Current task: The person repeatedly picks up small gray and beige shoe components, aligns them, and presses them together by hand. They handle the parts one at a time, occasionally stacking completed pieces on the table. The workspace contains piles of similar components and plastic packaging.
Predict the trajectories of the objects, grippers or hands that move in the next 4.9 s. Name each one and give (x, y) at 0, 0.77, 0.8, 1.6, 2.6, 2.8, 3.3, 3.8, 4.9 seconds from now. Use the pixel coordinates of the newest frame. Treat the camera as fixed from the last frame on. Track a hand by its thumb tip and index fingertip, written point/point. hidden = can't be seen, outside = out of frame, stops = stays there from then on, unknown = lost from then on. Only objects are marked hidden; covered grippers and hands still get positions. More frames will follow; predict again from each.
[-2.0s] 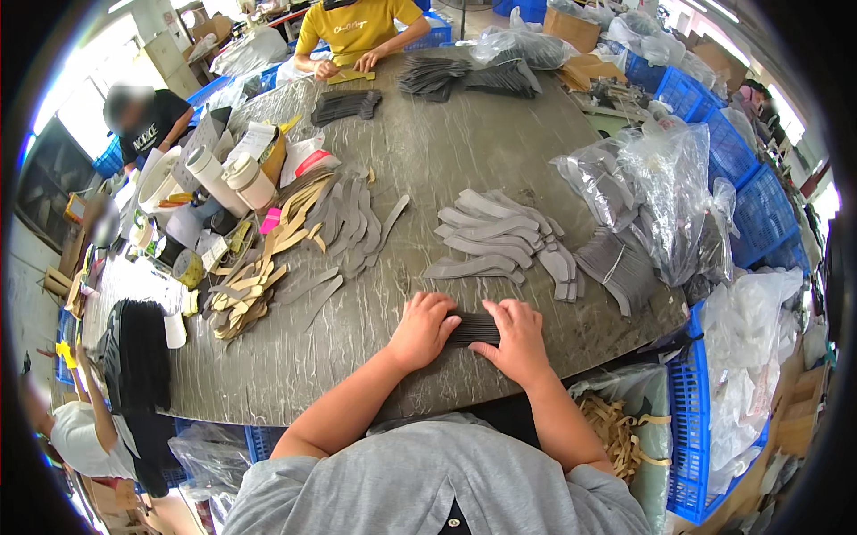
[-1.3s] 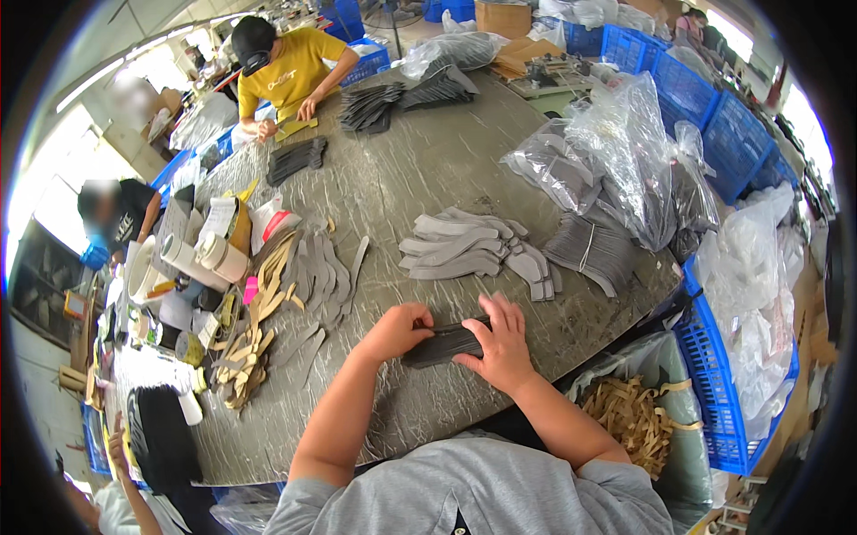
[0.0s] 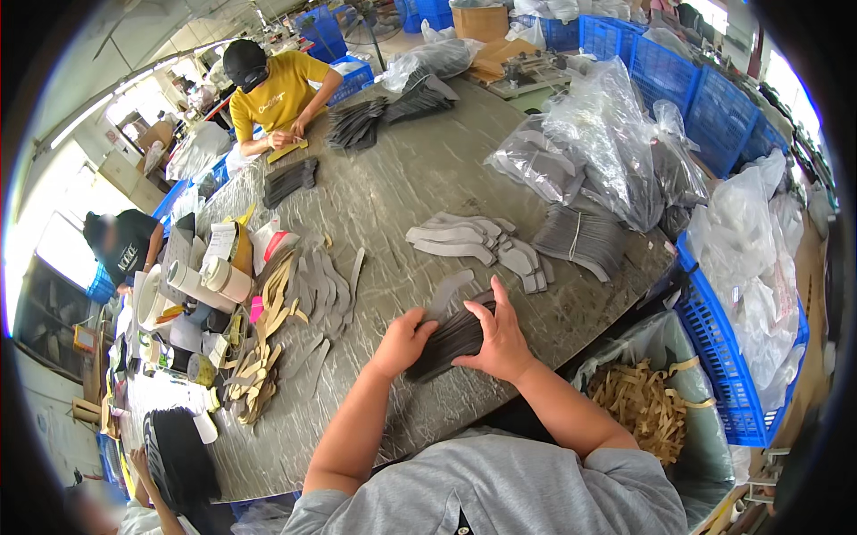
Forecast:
stack of dark gray shoe pieces: (449, 341) (440, 368) (439, 369) (437, 369) (446, 344) (447, 346) (446, 362) stops
bunch of curved gray shoe pieces: (446, 293) (438, 335) (438, 331) hidden hidden hidden hidden hidden hidden
bunch of curved gray shoe pieces: (451, 242) (451, 242) (451, 242) (451, 242) (449, 243) (458, 253) (458, 312) (422, 291) hidden
left hand: (434, 324)/(426, 321) (413, 347)/(421, 341) (414, 348)/(421, 344) (406, 347)/(410, 339) (452, 267)/(457, 220) (452, 280)/(450, 243) (439, 336)/(431, 317) (416, 321)/(416, 313) (426, 333)/(423, 313)
right hand: (458, 358)/(469, 301) (466, 381)/(455, 318) (465, 382)/(454, 319) (460, 391)/(450, 330) (463, 368)/(467, 323) (462, 369)/(467, 323) (465, 382)/(463, 336) (468, 381)/(464, 323) (463, 386)/(455, 313)

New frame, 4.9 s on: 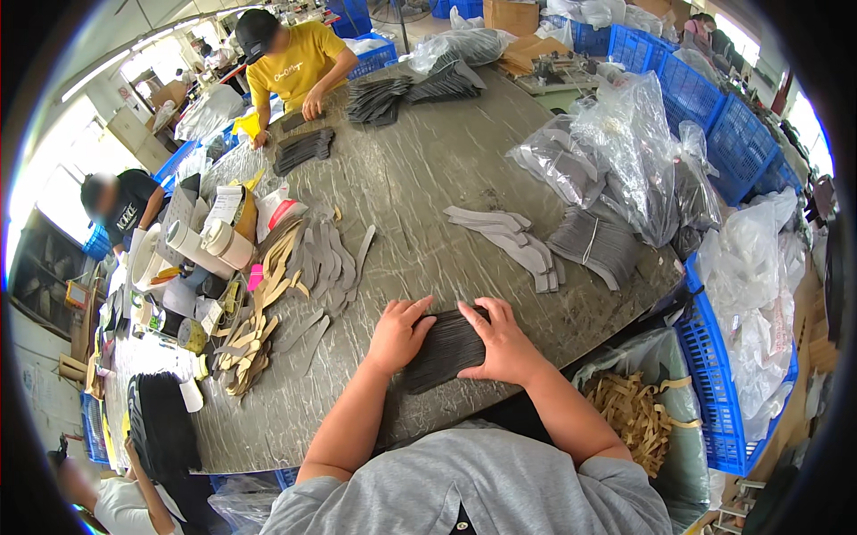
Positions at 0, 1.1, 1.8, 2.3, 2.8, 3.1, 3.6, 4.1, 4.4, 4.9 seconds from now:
stack of dark gray shoe pieces: (443, 350) (468, 346) (470, 336) (469, 342) (469, 345) (470, 344) (469, 344) (467, 342) (465, 339) (456, 340)
bunch of curved gray shoe pieces: (486, 219) (486, 219) (477, 240) (483, 311) hidden hidden hidden hidden hidden hidden
bunch of curved gray shoe pieces: (532, 254) (532, 254) (532, 254) (532, 254) (532, 254) (534, 256) (512, 282) (483, 289) (472, 242) (470, 289)
left hand: (431, 319)/(430, 298) (464, 375)/(462, 308) (458, 266)/(454, 245) (461, 312)/(464, 304) (471, 313)/(472, 310) (503, 268)/(517, 243) (479, 298)/(479, 269) (461, 298)/(449, 295) (458, 271)/(447, 271) (451, 294)/(449, 290)
right hand: (462, 377)/(464, 302) (475, 374)/(487, 312) (480, 373)/(499, 312) (481, 372)/(500, 310) (480, 374)/(499, 303) (479, 374)/(496, 308) (478, 375)/(496, 310) (483, 372)/(489, 303) (486, 374)/(488, 302) (479, 372)/(478, 292)

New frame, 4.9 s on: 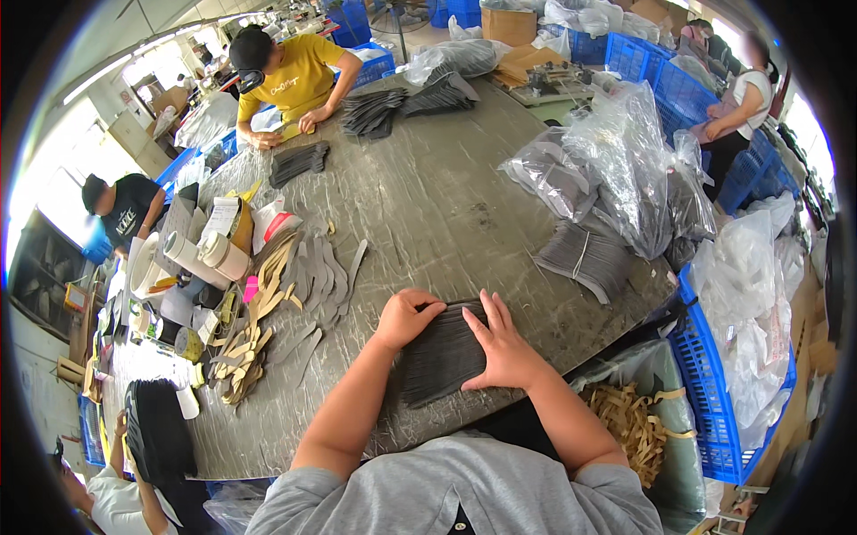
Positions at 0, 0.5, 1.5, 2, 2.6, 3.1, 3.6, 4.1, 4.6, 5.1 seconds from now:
stack of dark gray shoe pieces: (446, 354) (443, 354) (434, 346) (442, 361) (454, 361) (452, 361) (448, 362) (440, 367) (437, 375) (442, 378)
left hand: (441, 309)/(439, 305) (414, 298)/(423, 304) (354, 328)/(389, 292) (438, 324)/(437, 304) (445, 405)/(443, 327) (447, 397)/(446, 327) (440, 401)/(436, 328) (428, 389)/(428, 329) (427, 339)/(428, 338) (431, 335)/(440, 333)
right hand: (468, 386)/(466, 308) (466, 384)/(462, 308) (468, 386)/(456, 320) (472, 391)/(456, 328) (471, 389)/(458, 319) (468, 386)/(453, 322) (466, 387)/(450, 323) (469, 391)/(448, 330) (465, 403)/(445, 341) (463, 404)/(445, 344)

